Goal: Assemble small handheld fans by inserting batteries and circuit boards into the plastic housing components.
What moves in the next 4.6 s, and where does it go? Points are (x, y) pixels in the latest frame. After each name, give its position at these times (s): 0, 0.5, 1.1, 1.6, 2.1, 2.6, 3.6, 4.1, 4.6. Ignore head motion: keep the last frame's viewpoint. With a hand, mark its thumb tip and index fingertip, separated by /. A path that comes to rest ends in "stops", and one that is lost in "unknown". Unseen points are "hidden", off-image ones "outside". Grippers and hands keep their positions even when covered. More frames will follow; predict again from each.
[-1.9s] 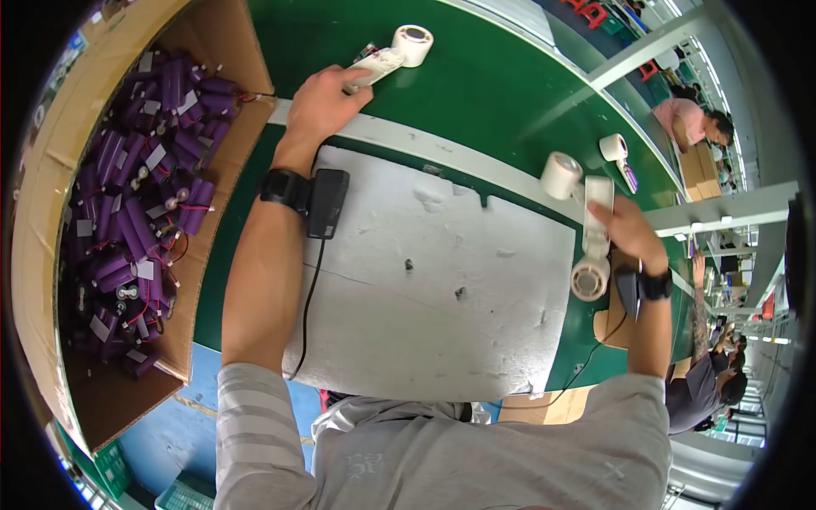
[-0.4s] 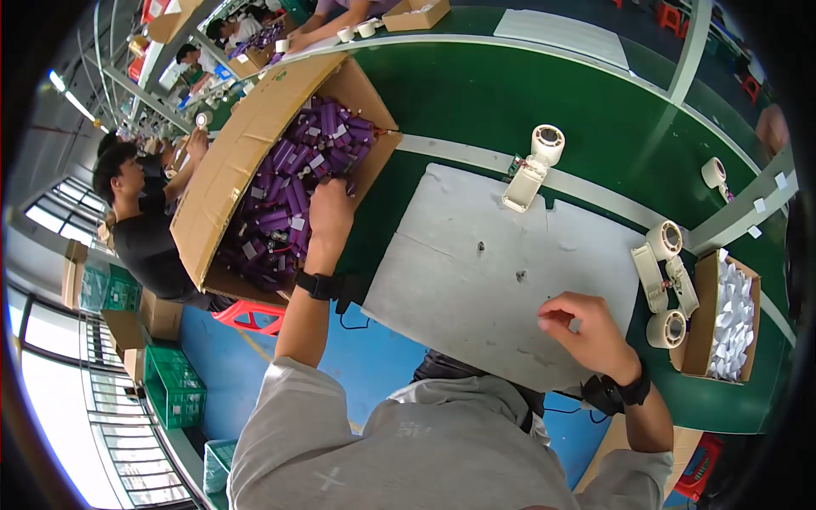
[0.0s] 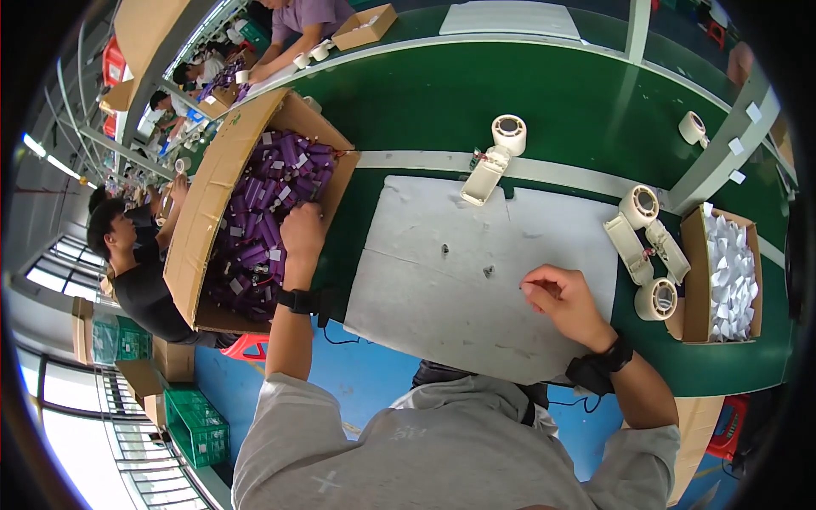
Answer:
white fan housing: (495, 158) (495, 158) (522, 160) (538, 186) (533, 236) (519, 234) stops
purple battery pack: hidden (499, 231) (570, 262) (587, 231) (564, 268) (560, 279) (556, 279) (566, 279) (563, 278)
small green circuit board: (477, 157) (477, 157) (506, 148) (513, 195) (520, 249) (529, 258) (526, 255) (530, 249) (532, 242)
left hand: (317, 215)/(317, 213) (473, 233)/(478, 225) (525, 160)/(521, 144) (520, 191)/(525, 189) (517, 256)/(526, 246) (524, 267)/(536, 254) (522, 267)/(530, 258) (530, 259)/(519, 260) (529, 250)/(513, 264)
right hand: (527, 289)/(525, 289) (532, 278)/(537, 267) (546, 263)/(552, 265) (565, 223)/(561, 226) (542, 271)/(554, 264) (540, 272)/(543, 259) (538, 274)/(541, 260) (545, 281)/(547, 262) (541, 267)/(539, 260)

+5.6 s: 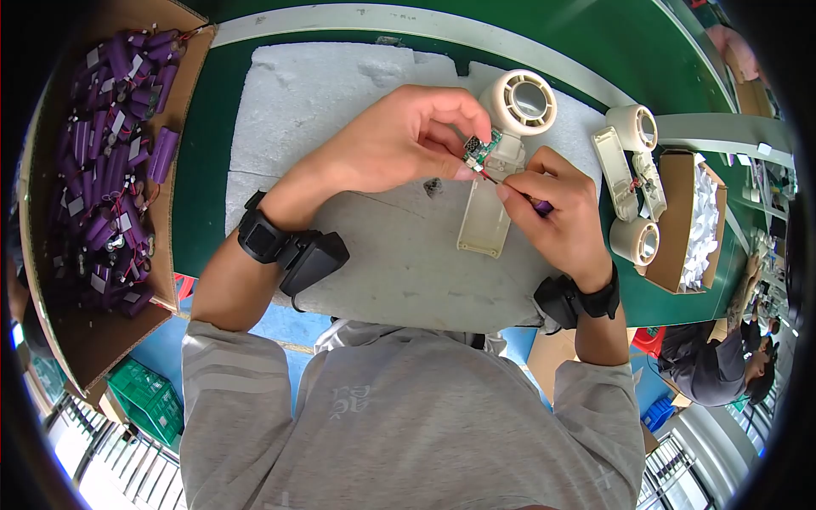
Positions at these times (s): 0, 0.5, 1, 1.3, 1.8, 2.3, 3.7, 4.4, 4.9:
purple battery pack: (542, 207) (549, 202) (547, 202) (554, 199) (557, 197) (549, 202) (542, 187) (550, 194) (543, 195)
small green circuit board: (479, 149) (486, 151) (487, 151) (484, 150) (485, 149) (497, 152) (508, 156) (499, 166) (499, 165)
left hand: (468, 177)/(489, 145) (471, 176)/(493, 149) (471, 176)/(495, 149) (473, 175)/(492, 146) (473, 176)/(491, 144) (471, 169)/(505, 145) (480, 170)/(505, 149) (482, 186)/(507, 149) (480, 185)/(506, 149)
right hand: (506, 193)/(508, 186) (509, 195)/(510, 190) (509, 196)/(509, 191) (513, 190)/(511, 189) (516, 185)/(512, 191) (508, 185)/(510, 190) (504, 168)/(513, 139) (515, 179)/(519, 155) (511, 178)/(516, 157)

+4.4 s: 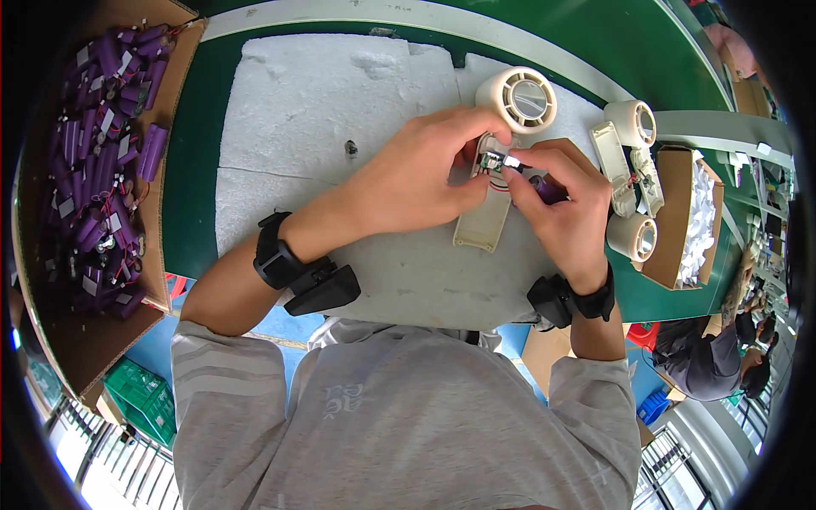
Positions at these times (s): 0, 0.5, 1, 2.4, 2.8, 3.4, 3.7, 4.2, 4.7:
white fan housing: (501, 156) (501, 157) (502, 154) (485, 130) stops
purple battery pack: (548, 189) (540, 191) (545, 183) (519, 178) (516, 176) (512, 172) (512, 173) (512, 171) (530, 176)
small green circuit board: (496, 161) (496, 160) (502, 166) (480, 141) stops
left hand: (478, 181)/(505, 144) (476, 179)/(503, 143) (484, 161)/(501, 157) (457, 156)/(492, 138) (462, 158)/(497, 138) (459, 152)/(488, 134) stops
right hand: (512, 173)/(517, 150) (508, 173)/(513, 151) (509, 168)/(522, 153) (540, 185)/(548, 180) (534, 196)/(539, 189) (527, 194)/(533, 190) (531, 191)/(537, 189) (531, 188)/(536, 185) (700, 203)/(707, 191)

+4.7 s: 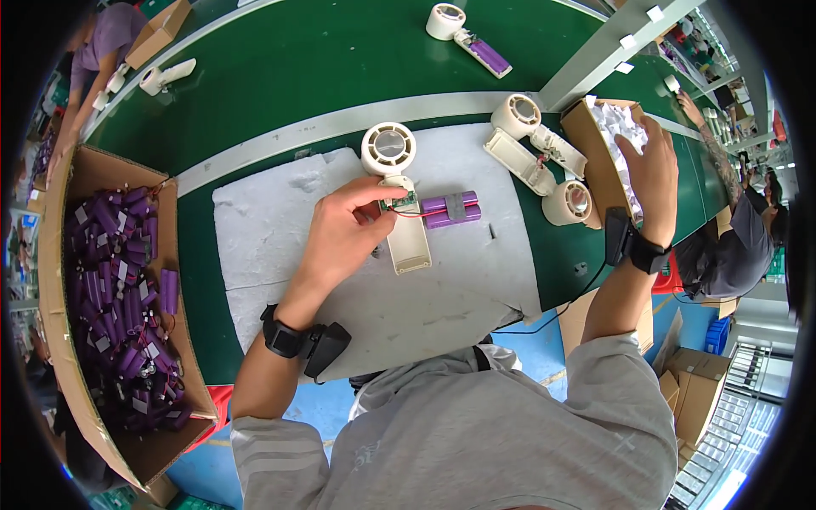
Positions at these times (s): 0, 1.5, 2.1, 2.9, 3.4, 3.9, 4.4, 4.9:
white fan housing: (399, 195) (390, 193) (381, 195) (377, 199) (391, 197) (380, 195) (370, 200) (384, 50)
purple battery pack: (451, 209) (413, 253) (409, 241) (403, 241) (392, 239) (388, 242) (381, 247) (400, 68)
left hand: (389, 218)/(402, 194) (391, 219)/(402, 195) (388, 216)/(408, 193) (397, 212)/(407, 195) (401, 235)/(410, 197) (404, 239)/(410, 194) (409, 233)/(418, 186) (384, 191)/(377, 152)
right hand: (609, 136)/(610, 120) (440, 287)/(407, 227) (436, 274)/(418, 243) (426, 270)/(448, 247) (423, 268)/(438, 240) (424, 272)/(402, 208) (421, 264)/(407, 206) (412, 90)/(416, 50)

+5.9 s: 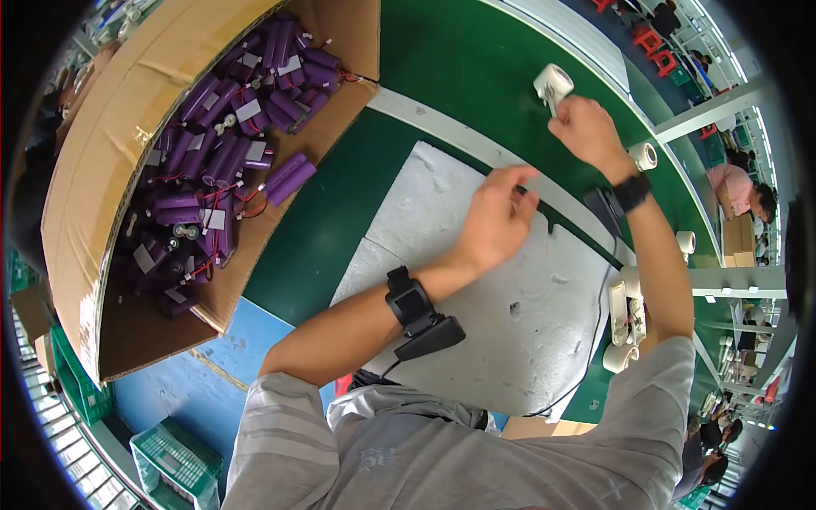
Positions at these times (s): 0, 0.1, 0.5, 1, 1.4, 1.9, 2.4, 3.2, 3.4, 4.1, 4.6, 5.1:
white fan housing: (555, 93) (540, 137) (534, 258) (532, 291) (544, 295) (563, 286) (556, 282) stops
purple battery pack: (289, 178) (289, 178) (289, 178) (300, 188) (552, 209) (576, 312) (557, 315) (584, 305) (579, 313) (573, 314) stops
small green circuit board: hidden hidden hidden hidden (543, 267) (539, 283) (532, 286) (532, 284) stops
left hand: (535, 203)/(536, 181) (530, 185)/(523, 166) (551, 272)/(560, 249) (548, 271)/(558, 254) (543, 288)/(550, 274) (532, 305)/(551, 279) (519, 285)/(537, 284) (523, 298)/(543, 293) (530, 299)/(545, 286) (541, 285)/(541, 279) (526, 295)/(547, 272) (527, 292)/(547, 277)
right hand: (556, 124)/(565, 122) (554, 175)/(569, 174) (502, 296)/(507, 282) (324, 196)/(304, 159) (535, 279)/(516, 227) (550, 298)/(562, 299) (536, 300)/(549, 296) (556, 293)/(570, 284) (549, 301)/(562, 292) (545, 294)/(552, 289) (540, 303)/(544, 295) (542, 299)/(544, 296)

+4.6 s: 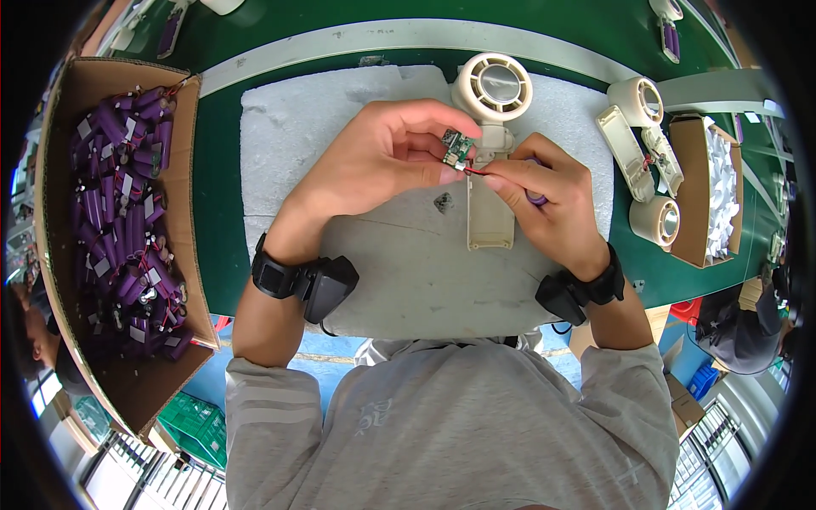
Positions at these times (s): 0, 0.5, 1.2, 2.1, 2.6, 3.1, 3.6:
purple battery pack: (537, 191) (537, 192) (533, 195) (535, 174) (536, 175) (535, 173) (541, 181)
small green circuit board: (456, 148) (460, 153) (464, 157) (497, 146) (497, 150) (498, 151) (492, 160)
left hand: (456, 181)/(478, 137) (457, 177)/(478, 145) (454, 177)/(489, 151) (471, 166)/(484, 138) (468, 166)/(485, 141) (471, 166)/(486, 144) (469, 174)/(489, 141)
right hand: (489, 182)/(490, 170) (493, 175)/(495, 169) (491, 177)/(494, 175) (495, 169)/(506, 127) (494, 172)/(503, 129) (495, 168)/(503, 128) (504, 173)/(508, 145)

